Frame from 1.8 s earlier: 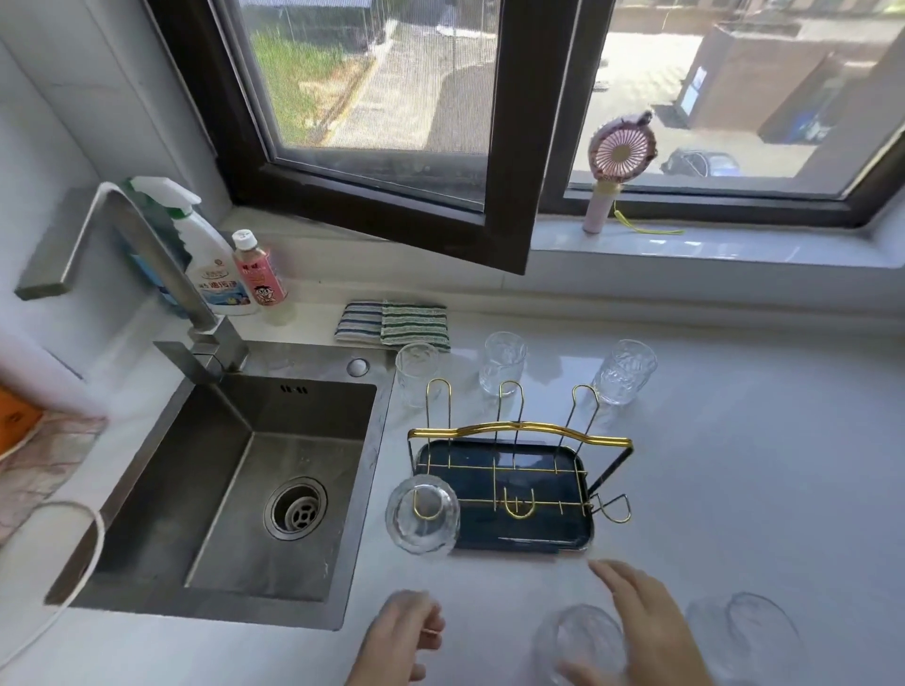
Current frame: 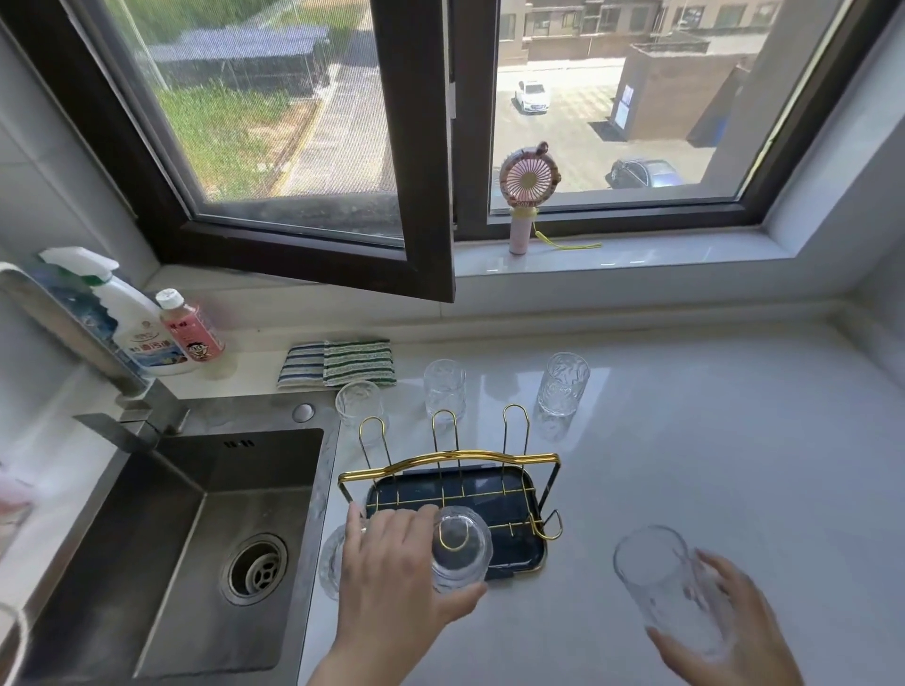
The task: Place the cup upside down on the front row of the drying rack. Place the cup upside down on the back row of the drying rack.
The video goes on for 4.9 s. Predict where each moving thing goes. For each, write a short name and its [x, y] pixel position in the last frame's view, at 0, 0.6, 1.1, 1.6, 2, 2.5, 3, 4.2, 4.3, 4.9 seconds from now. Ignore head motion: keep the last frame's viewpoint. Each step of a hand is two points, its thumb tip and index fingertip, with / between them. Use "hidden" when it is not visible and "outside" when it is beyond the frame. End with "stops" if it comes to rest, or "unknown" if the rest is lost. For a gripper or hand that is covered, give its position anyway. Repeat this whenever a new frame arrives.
clear drinking glass: hidden [569, 528] [542, 528] [549, 532] stops
clear patterned drinking glass: [561, 386] [561, 386] [561, 386] [561, 386] [555, 382] [543, 326] [522, 396] [507, 424] stops
clear patterned drinking glass: [444, 390] [444, 390] [444, 390] [444, 390] [444, 390] [444, 390] [444, 390] [471, 311] [467, 300] [434, 407]

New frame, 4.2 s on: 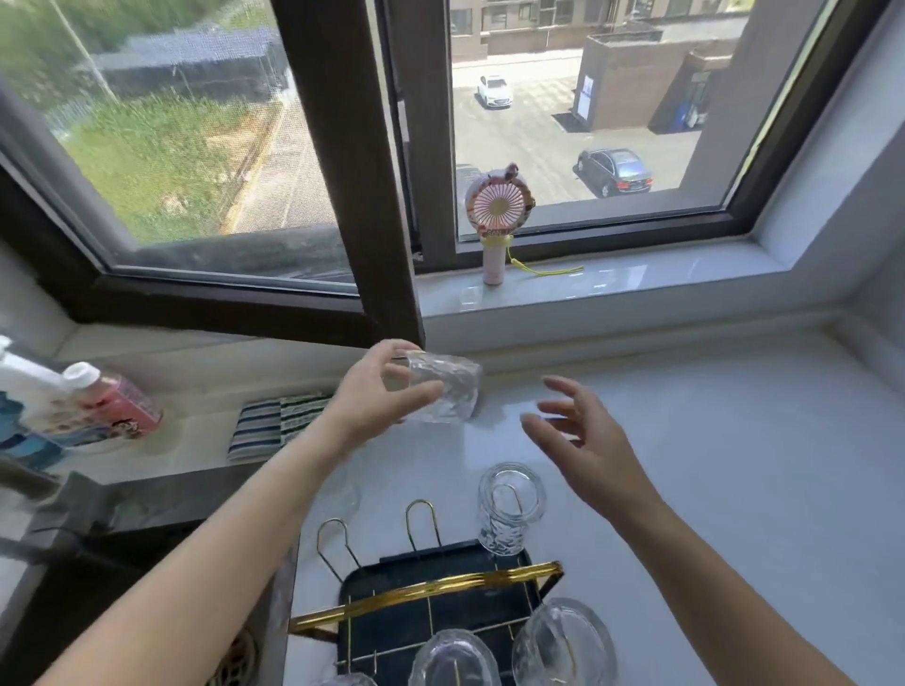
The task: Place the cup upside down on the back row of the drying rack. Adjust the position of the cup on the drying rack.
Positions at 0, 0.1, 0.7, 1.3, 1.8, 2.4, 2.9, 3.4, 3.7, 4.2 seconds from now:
clear drinking glass: [349, 680] [349, 680] [349, 680] [349, 680] [349, 680] [349, 680] [349, 680] outside outside outside
clear patterned drinking glass: [443, 386] [434, 395] [405, 510] [409, 533] stops
small clear drinking glass: [337, 495] [337, 495] [337, 495] [323, 476] [261, 464] [317, 549] [316, 547] [317, 556] stops
left hand: [443, 387]/[424, 352] [428, 395]/[419, 354] [298, 471]/[282, 466] [348, 492]/[330, 443] [256, 451]/[288, 424] [260, 538]/[292, 521] [292, 549]/[295, 527] outside outside outside
right hand: [523, 411]/[538, 377] [472, 383]/[477, 341] [384, 527]/[398, 455] [384, 492]/[413, 421] [287, 432]/[306, 375] [304, 576]/[310, 481] [313, 588]/[304, 491] outside/[426, 676] outside outside

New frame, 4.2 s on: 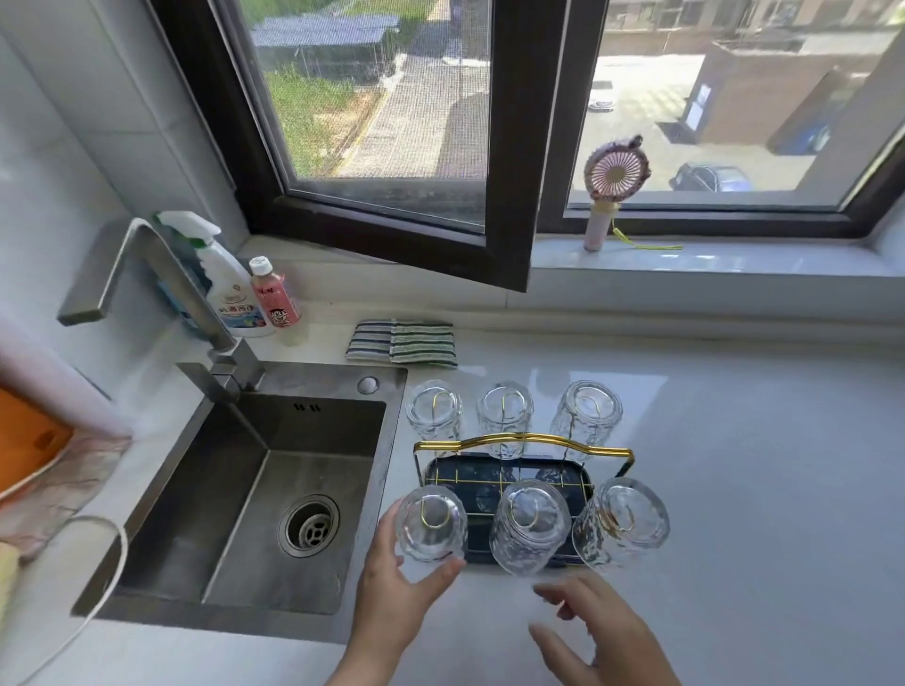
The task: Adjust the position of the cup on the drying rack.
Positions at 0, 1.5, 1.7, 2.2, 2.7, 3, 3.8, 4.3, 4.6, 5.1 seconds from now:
left hand: [467, 561]/[419, 499] [477, 567]/[401, 471] [543, 615]/[513, 506] [545, 602]/[482, 512] [543, 601]/[479, 512] [535, 602]/[468, 519] [545, 611]/[469, 519] [638, 610]/[583, 506] [644, 605]/[586, 506] [646, 607]/[580, 511]
right hand: [527, 638]/[529, 603] [528, 542]/[559, 465] [519, 570]/[549, 474] [511, 564]/[530, 481] [507, 560]/[526, 472] [508, 562]/[525, 472] [546, 560]/[576, 470] [597, 558]/[626, 494] [591, 560]/[620, 496] [592, 564]/[616, 495]

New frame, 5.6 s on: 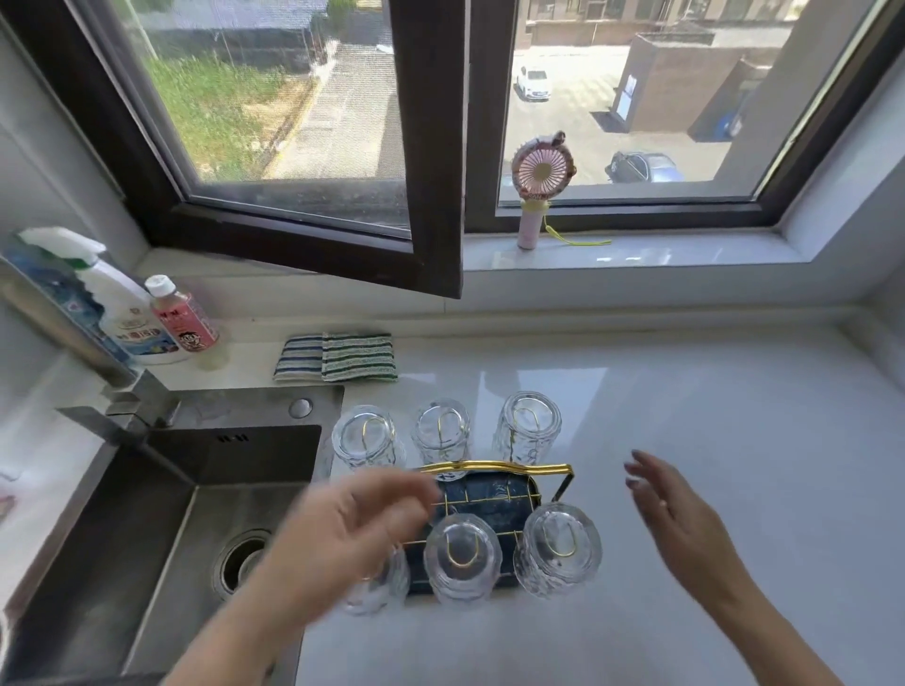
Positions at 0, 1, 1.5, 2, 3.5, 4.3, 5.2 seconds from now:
clear patterned drinking glass: [441, 436] [441, 436] [441, 436] [441, 436] [450, 432] [454, 462] [454, 462]
left hand: [426, 509]/[434, 486] [388, 470]/[377, 409] [389, 472]/[381, 411] [393, 471]/[383, 408] [446, 448]/[434, 402] [522, 450]/[505, 398] [521, 451]/[507, 414]
right hand: [632, 485]/[626, 451] [378, 454]/[381, 394] [378, 457]/[387, 399] [380, 458]/[391, 389] [448, 458]/[453, 390] [524, 460]/[529, 400] [519, 459]/[522, 401]

